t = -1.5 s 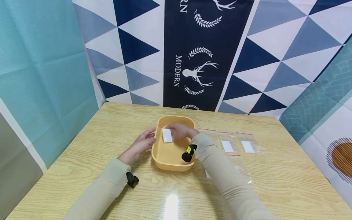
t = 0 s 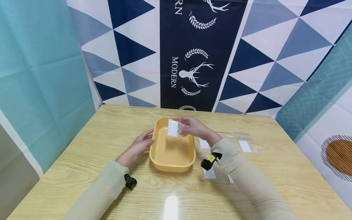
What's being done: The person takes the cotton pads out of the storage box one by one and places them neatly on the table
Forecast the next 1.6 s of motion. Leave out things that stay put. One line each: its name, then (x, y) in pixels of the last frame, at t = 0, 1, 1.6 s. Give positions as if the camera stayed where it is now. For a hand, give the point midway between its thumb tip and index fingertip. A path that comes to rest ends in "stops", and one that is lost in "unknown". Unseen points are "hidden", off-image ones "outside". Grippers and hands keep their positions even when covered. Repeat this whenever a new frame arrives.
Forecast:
white cotton pad in clear bag: (174, 128) (214, 141) (246, 151)
right hand: (182, 126) (223, 139) (254, 151)

